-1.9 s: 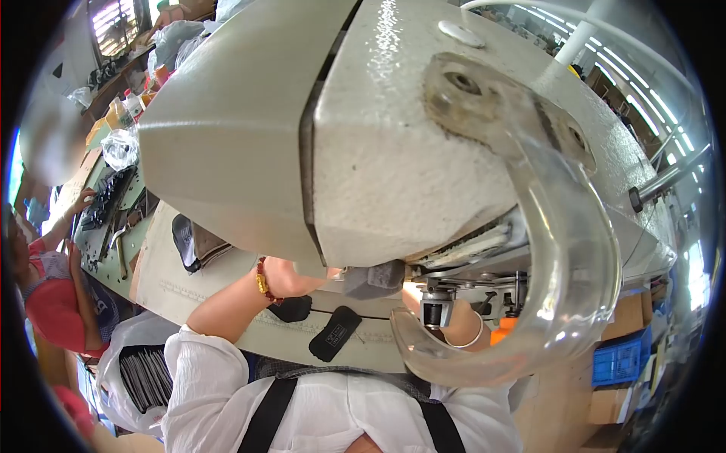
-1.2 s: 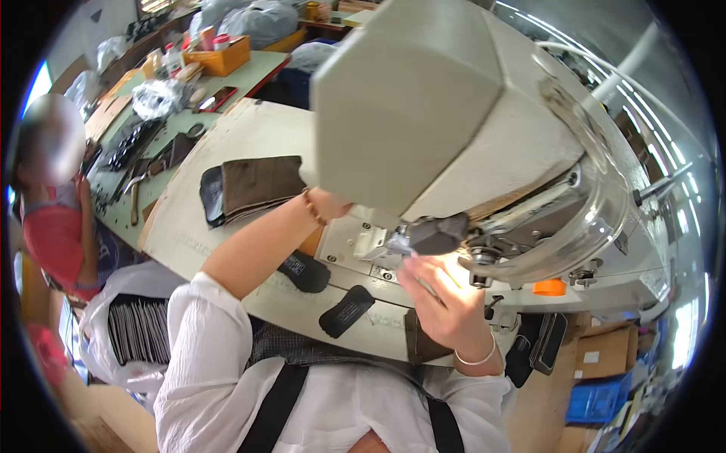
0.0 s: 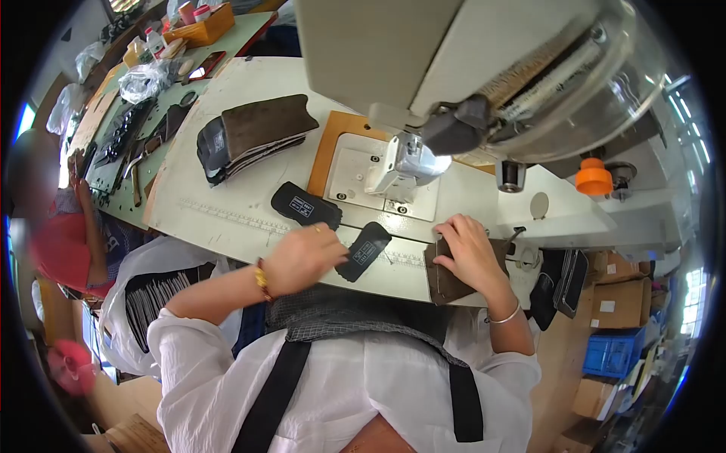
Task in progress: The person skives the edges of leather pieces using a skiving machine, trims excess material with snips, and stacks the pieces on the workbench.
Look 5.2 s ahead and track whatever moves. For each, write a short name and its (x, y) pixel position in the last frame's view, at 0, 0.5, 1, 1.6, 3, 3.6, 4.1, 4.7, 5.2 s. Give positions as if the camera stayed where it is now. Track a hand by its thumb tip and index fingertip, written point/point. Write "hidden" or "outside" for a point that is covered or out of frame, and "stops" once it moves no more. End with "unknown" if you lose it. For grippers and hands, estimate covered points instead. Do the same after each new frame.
black printed leather patch: (364, 251) (368, 254) (371, 253) (373, 261) (365, 252) (366, 255) (375, 241) (355, 249) (355, 258)
left hand: (338, 265)/(344, 253) (373, 251)/(378, 221) (383, 229)/(386, 223) (389, 244)/(390, 237) (357, 257)/(378, 252) (360, 261)/(371, 258) (364, 255)/(365, 242) (367, 259)/(361, 247) (371, 258)/(363, 244)
right hand: (441, 259)/(442, 233) (404, 263)/(406, 244) (405, 240)/(402, 226) (397, 242)/(401, 238) (385, 255)/(392, 253) (391, 248)/(396, 248) (391, 238)/(391, 234) (379, 260)/(384, 251) (381, 256)/(385, 246)

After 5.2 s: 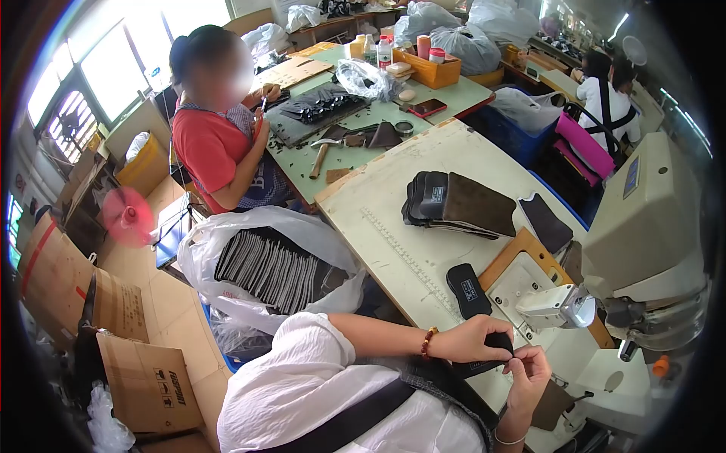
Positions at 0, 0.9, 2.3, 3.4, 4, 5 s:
black printed leather patch: (490, 352) (480, 361) (495, 354) (497, 365) (528, 368) (502, 346)
brown leather piece: (551, 405) (551, 405) (551, 405) (551, 405) (551, 405) (536, 384)
left hand: (507, 359)/(506, 346) (503, 362)/(501, 352) (509, 336)/(510, 328) (508, 344)/(518, 331) (509, 350)/(529, 354) (506, 340)/(531, 337)
right hand: (509, 361)/(517, 356) (508, 364)/(512, 361) (522, 340)/(516, 334) (523, 352)/(519, 354) (545, 363)/(540, 363) (527, 382)/(552, 369)

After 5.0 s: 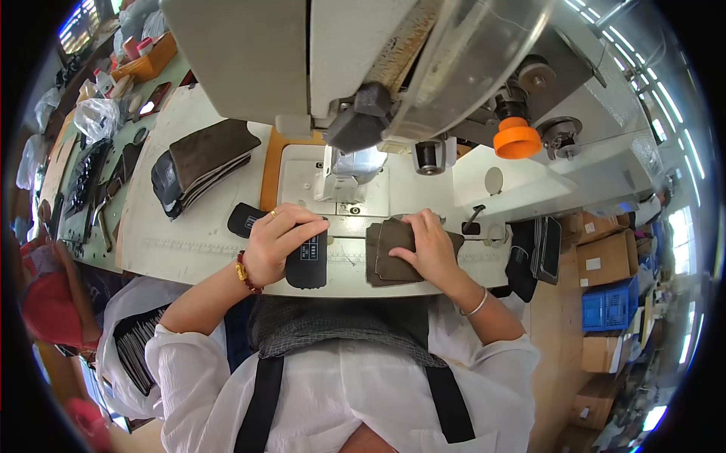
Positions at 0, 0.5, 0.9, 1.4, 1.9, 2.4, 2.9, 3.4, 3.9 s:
black printed leather patch: (307, 257) (314, 235) (330, 219) (329, 216) (328, 220) (329, 220) (325, 216) (322, 213) (304, 196)
brown leather piece: (403, 249) (373, 219) (374, 223) (365, 222) (361, 220) (362, 220) (360, 217) (363, 216) (349, 211)
left hand: (310, 246)/(327, 224) (319, 209)/(333, 194) (324, 193)/(339, 180) (317, 189)/(331, 178) (315, 190)/(318, 182) (312, 186)/(326, 175) (314, 181)/(321, 177) (309, 181)/(325, 167) (317, 185)/(330, 156)
right hand: (396, 250)/(408, 222) (388, 188)/(387, 182) (413, 174)/(400, 166) (394, 207)/(405, 195) (386, 217)/(399, 189) (382, 207)/(395, 172) (379, 209)/(391, 166) (381, 213)/(389, 161) (379, 219)/(360, 195)

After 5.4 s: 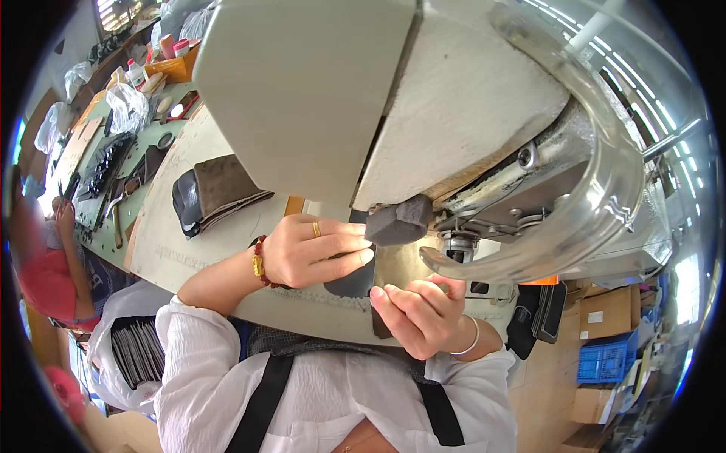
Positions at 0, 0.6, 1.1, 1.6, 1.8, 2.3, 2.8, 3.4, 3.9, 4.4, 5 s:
black printed leather patch: (352, 275) (349, 279) (346, 274) hidden hidden hidden hidden hidden hidden hidden (185, 195)
brown leather piece: (399, 270) (390, 271) hidden hidden hidden hidden hidden hidden hidden hidden (234, 175)
left hand: (349, 259)/(364, 251) (344, 262)/(355, 255) (337, 234)/(351, 232) (341, 232)/(353, 226) (343, 234)/(355, 227) (339, 238)/(348, 231) (336, 246)/(342, 244) (333, 237)/(342, 235) (337, 226)/(337, 228) (335, 156)/(338, 138) (191, 167)/(197, 156)
right hand: (386, 301)/(379, 292) (383, 299)/(372, 293) (393, 277)/(371, 269) (413, 248)/(390, 240) (416, 247)/(393, 239) (420, 248)/(397, 240) (423, 255)/(399, 244) (403, 258)/(399, 237) (429, 257)/(423, 237) (321, 364)/(314, 350) outside

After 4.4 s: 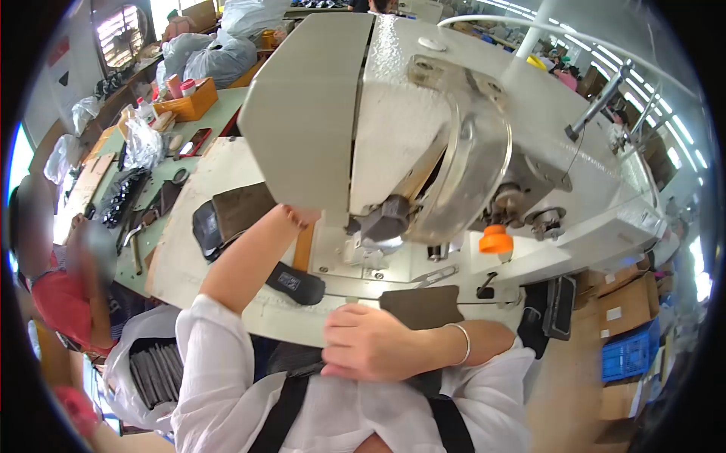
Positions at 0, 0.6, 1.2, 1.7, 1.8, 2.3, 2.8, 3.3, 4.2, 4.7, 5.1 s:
brown leather piece: hidden (249, 204) (265, 206) (273, 204) (274, 205) (264, 206) (243, 209) (234, 207) stops
metal thread snips: (438, 276) (438, 276) (438, 276) (438, 276) (438, 276) (438, 276) (438, 276) (438, 276) (438, 276) (431, 277) (369, 268)
left hand: (338, 181)/(340, 166) (210, 197)/(215, 188) (272, 226)/(280, 188) (278, 231)/(288, 194) (277, 230)/(286, 193) (255, 229)/(259, 190) (225, 258)/(205, 203) (229, 255)/(198, 204) (186, 209)/(183, 205) (199, 195)/(198, 200) (200, 194)/(201, 198)
right hand: (335, 360)/(328, 346) outside outside outside outside outside (266, 189)/(279, 185) (255, 192)/(270, 188) (375, 321)/(376, 313) (445, 282)/(442, 278) (438, 271)/(435, 266)

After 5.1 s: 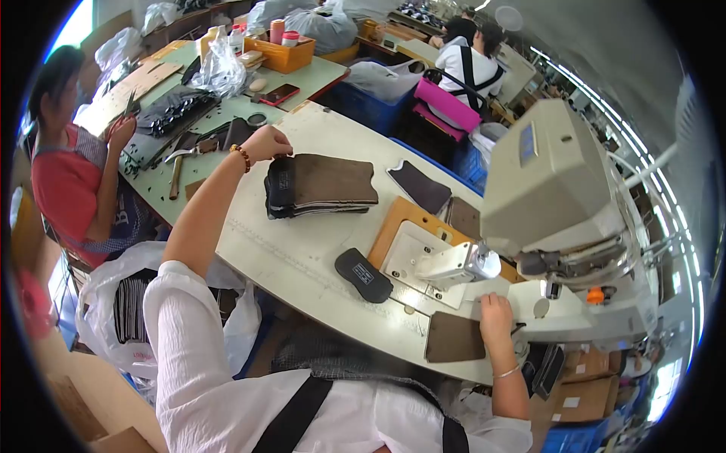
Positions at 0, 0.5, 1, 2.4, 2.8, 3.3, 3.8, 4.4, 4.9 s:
metal thread snips: (436, 286) (370, 239) (309, 152) (357, 251) (382, 289) (299, 220) (294, 219) (324, 251) (486, 329)
left hand: (292, 149)/(289, 153) (291, 147)/(285, 156) (290, 152)/(287, 153) (254, 233)/(249, 231) (286, 226)/(292, 233) (287, 223)/(289, 227) (289, 221)/(290, 225) (274, 284)/(273, 291) (326, 298)/(338, 285)
right hand: (486, 307)/(485, 303) (382, 249)/(372, 231) (305, 151)/(317, 147) (362, 257)/(368, 244) (392, 300)/(394, 285) (315, 223)/(313, 217) (308, 220)/(308, 216) (340, 256)/(340, 249) (491, 337)/(495, 333)

